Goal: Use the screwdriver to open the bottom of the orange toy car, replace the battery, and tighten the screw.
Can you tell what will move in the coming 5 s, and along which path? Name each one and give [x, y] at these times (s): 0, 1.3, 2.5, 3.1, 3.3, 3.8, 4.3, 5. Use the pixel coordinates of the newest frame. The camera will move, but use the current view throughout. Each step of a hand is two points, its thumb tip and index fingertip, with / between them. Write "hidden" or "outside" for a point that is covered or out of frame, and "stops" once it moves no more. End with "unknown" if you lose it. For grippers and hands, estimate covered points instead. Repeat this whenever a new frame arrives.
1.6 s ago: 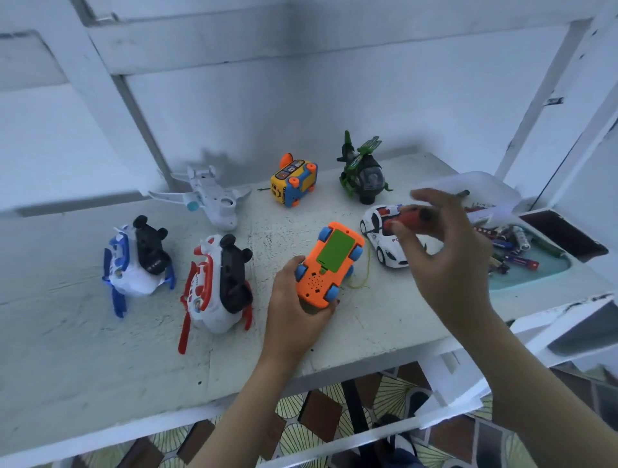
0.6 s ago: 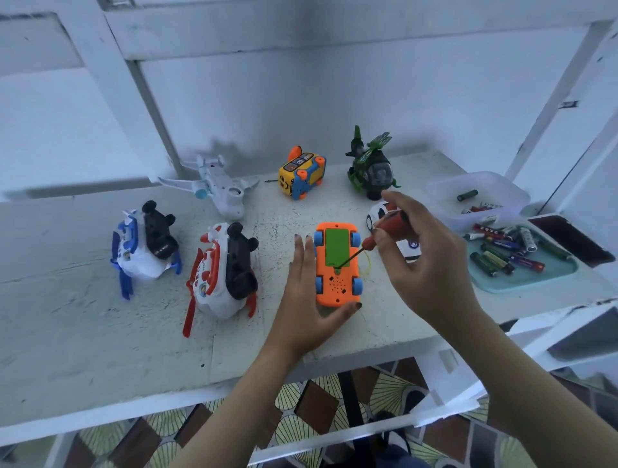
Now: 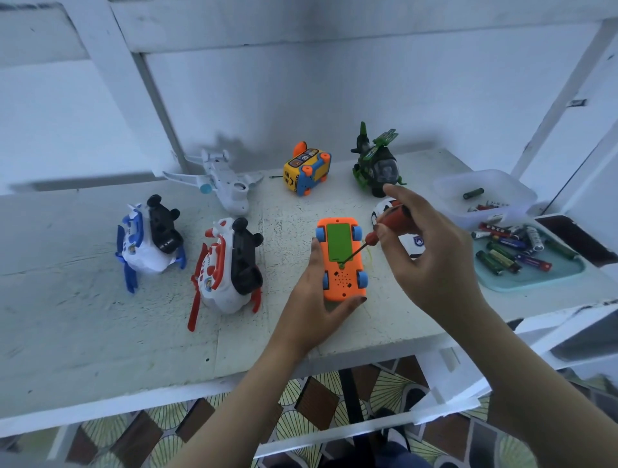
red-handled screwdriver: [377, 234] [352, 229] [355, 219] [350, 219] [346, 222] [356, 223] [371, 228] [386, 260]
green battery cover: [339, 241] [335, 240] [336, 241] [335, 239] [336, 240] [336, 239] [339, 238] [347, 253]
left hand: [362, 294]/[314, 234] [360, 291]/[311, 233] [359, 292]/[313, 233] [362, 291]/[313, 232] [361, 290]/[312, 232] [363, 289]/[313, 230] [360, 283]/[318, 241] [321, 285]/[320, 245]
right hand: [378, 226]/[386, 189] [349, 200]/[350, 186] [359, 188]/[346, 175] [350, 195]/[338, 173] [344, 204]/[329, 175] [364, 195]/[349, 177] [385, 216]/[382, 182] [402, 246]/[389, 262]

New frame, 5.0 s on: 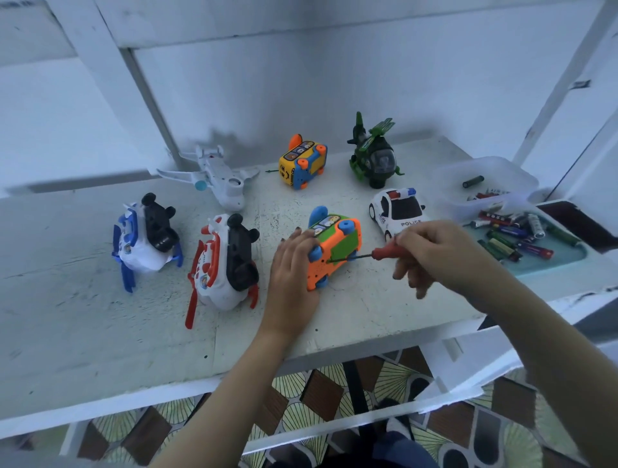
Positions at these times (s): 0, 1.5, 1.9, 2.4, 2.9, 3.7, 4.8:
red-handled screwdriver: [382, 253] [376, 285] [367, 280] [368, 273] [361, 276] [356, 265] [370, 282]
green battery cover: [344, 246] [344, 244] [340, 240] [335, 236] [336, 238] [332, 234] [337, 236]
left hand: [318, 279]/[316, 239] [327, 277]/[312, 243] [324, 271]/[307, 241] [323, 275]/[303, 241] [321, 271]/[301, 240] [321, 271]/[297, 235] [322, 272]/[303, 239]
right hand: [398, 238]/[386, 255] [370, 278]/[369, 310] [362, 275]/[378, 303] [366, 282]/[381, 284] [355, 268]/[363, 281] [380, 295]/[386, 288] [364, 274]/[357, 289]

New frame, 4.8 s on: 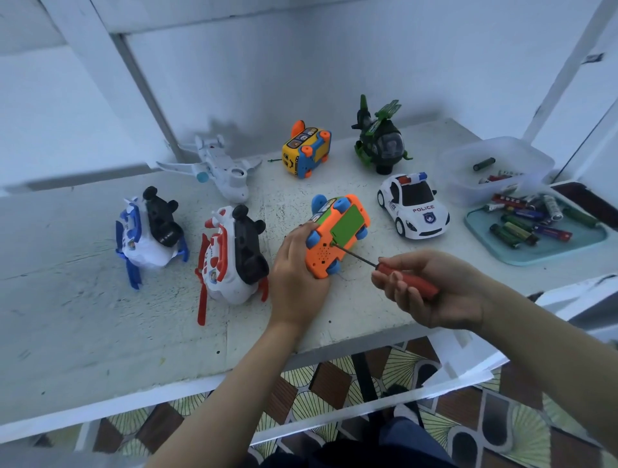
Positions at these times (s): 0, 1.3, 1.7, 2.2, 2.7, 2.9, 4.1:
red-handled screwdriver: [386, 271] [386, 280] [382, 272] [394, 262] [385, 259] [383, 258] [375, 268]
green battery cover: [348, 225] [350, 229] [352, 235] [349, 234] [340, 223] [341, 225] [332, 218]
left hand: [332, 263]/[313, 229] [331, 261]/[317, 228] [330, 261]/[324, 230] [326, 264]/[324, 229] [329, 261]/[307, 226] [328, 264]/[308, 230] [330, 257]/[296, 219]
right hand: [379, 263]/[374, 278] [371, 277]/[378, 290] [378, 271]/[386, 292] [377, 268]/[395, 268] [377, 254]/[386, 265] [375, 256]/[385, 267] [364, 260]/[358, 288]

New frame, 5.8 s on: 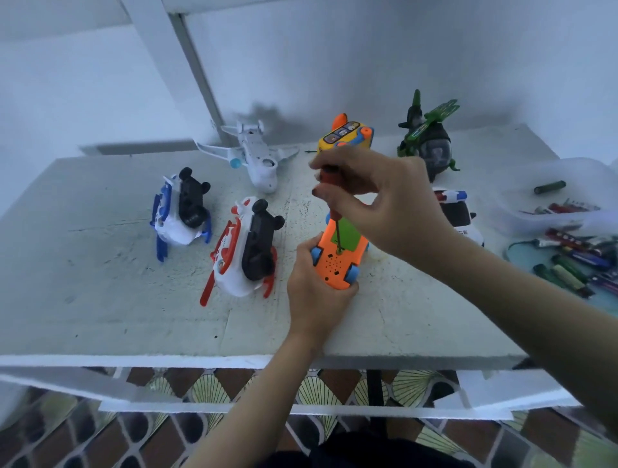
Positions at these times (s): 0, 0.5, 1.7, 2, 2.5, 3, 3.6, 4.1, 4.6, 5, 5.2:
orange toy car: [342, 251] [342, 247] [342, 243] [340, 242] [339, 242] [339, 244] [342, 243] [338, 240] [341, 233] [337, 229] [337, 228]
red-handled screwdriver: [334, 205] [336, 218] [352, 213] [347, 207] [351, 213] [359, 213] [368, 204] [395, 214] [412, 226] [407, 210] [403, 205]
green battery cover: [348, 235] [348, 238] [348, 228] [345, 226] [346, 228] [346, 230] [347, 228] [342, 225] [346, 219] [341, 214] [342, 215]
left hand: [355, 275]/[326, 244] [355, 277]/[326, 245] [353, 275]/[322, 246] [351, 274]/[320, 245] [352, 273]/[321, 245] [352, 272]/[322, 246] [352, 269]/[322, 242] [350, 265]/[311, 234] [354, 259]/[317, 229] [348, 251]/[311, 223] [347, 248]/[311, 219]
right hand: [319, 184]/[315, 159] [308, 196]/[305, 186] [332, 185]/[323, 170] [343, 178]/[331, 158] [331, 199]/[326, 179] [345, 197]/[338, 178] [358, 193]/[354, 158] [404, 199]/[405, 182] [444, 209]/[445, 176] [436, 204]/[434, 175] [426, 191]/[440, 162]

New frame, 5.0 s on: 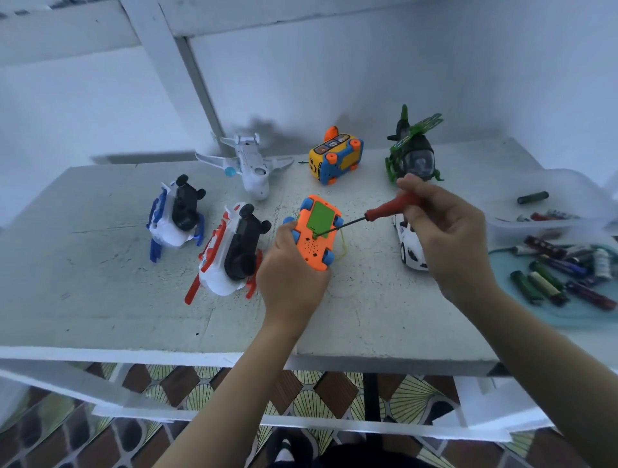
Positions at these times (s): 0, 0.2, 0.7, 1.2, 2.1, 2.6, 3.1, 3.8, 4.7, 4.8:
red-handled screwdriver: [378, 212] [372, 207] [352, 186] [358, 185] [381, 210] [379, 259] [365, 265] [347, 278] [351, 279] [357, 279]
green battery cover: [321, 218] [321, 218] [317, 216] [318, 214] [329, 215] [334, 223] [327, 221] hidden [364, 234] [364, 234]
left hand: [327, 254]/[292, 225] [326, 250]/[292, 222] [325, 245]/[290, 216] [324, 240]/[290, 215] [330, 238]/[297, 210] [331, 263]/[316, 226] [326, 263]/[308, 225] [319, 252]/[318, 224] [318, 258]/[316, 225] [318, 262]/[308, 225]
right hand: [405, 207]/[401, 179] [392, 194]/[406, 167] [368, 150]/[375, 128] [371, 157]/[377, 136] [387, 208]/[390, 194] [380, 258]/[378, 268] [368, 265]/[359, 274] [340, 278]/[341, 283] [347, 278]/[337, 282] [356, 278]/[342, 284]

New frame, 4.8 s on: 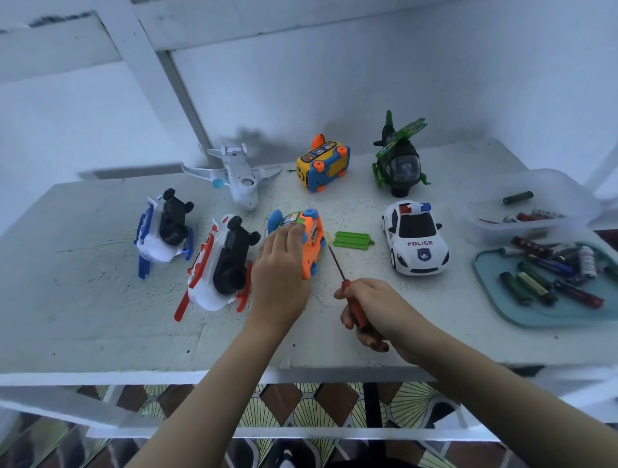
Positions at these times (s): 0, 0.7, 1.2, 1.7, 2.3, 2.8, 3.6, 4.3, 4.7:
orange toy car: [305, 236] [306, 240] [321, 232] [378, 183] [490, 152] [510, 162] [527, 154] [523, 149] [517, 148]
red-handled screwdriver: [348, 289] [374, 220] [389, 214] [464, 200] [580, 186] [590, 189] [615, 167] [587, 170] [572, 170]
red battery: hidden [319, 229] [332, 230] [390, 184] [501, 157] [520, 166] hidden hidden hidden
left hand: [309, 271]/[297, 235] [323, 276]/[283, 235] [327, 266]/[302, 213] [372, 211]/[352, 168] [483, 185]/[461, 145] [488, 190]/[490, 150] [502, 185]/[516, 138] [503, 177]/[510, 134] [501, 174]/[497, 138]
right hand: [347, 287]/[333, 294] [347, 222]/[351, 228] [356, 216]/[366, 225] [462, 212]/[456, 198] [588, 195]/[584, 189] [601, 192]/[594, 197] outside/[617, 173] [596, 173]/[592, 175] [578, 176]/[576, 178]

